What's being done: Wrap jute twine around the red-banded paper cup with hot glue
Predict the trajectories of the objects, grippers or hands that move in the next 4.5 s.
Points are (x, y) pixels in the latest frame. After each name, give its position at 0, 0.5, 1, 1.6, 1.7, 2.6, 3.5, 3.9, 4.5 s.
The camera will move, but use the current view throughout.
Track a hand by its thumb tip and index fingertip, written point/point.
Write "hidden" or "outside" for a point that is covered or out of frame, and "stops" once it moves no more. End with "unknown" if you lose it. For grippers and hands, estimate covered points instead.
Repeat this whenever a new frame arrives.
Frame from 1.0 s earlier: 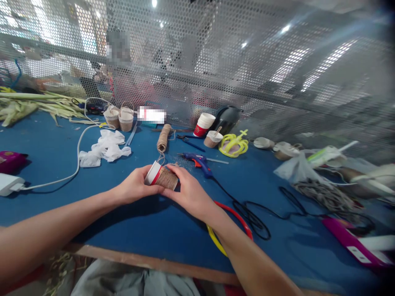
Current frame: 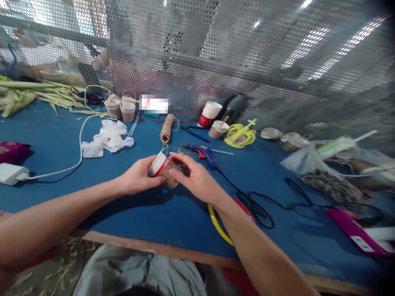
red-banded paper cup wrapped in jute twine: (165, 169) (169, 175) (170, 178) (169, 176) (170, 177) (172, 179) (173, 179) stops
left hand: (167, 179)/(167, 168) (168, 178)/(171, 172) (169, 177)/(171, 177) (168, 186)/(174, 169) (168, 186)/(175, 167) (167, 189)/(176, 177) (174, 179)/(174, 177) (177, 172)/(177, 173) (172, 179)/(172, 181)
right hand: (169, 171)/(168, 155) (179, 156)/(173, 155) (170, 167)/(170, 165) (172, 164)/(174, 165) (172, 164)/(174, 165) (173, 163)/(174, 164) (173, 165)/(177, 166) (175, 163)/(178, 164) (173, 164)/(173, 164)

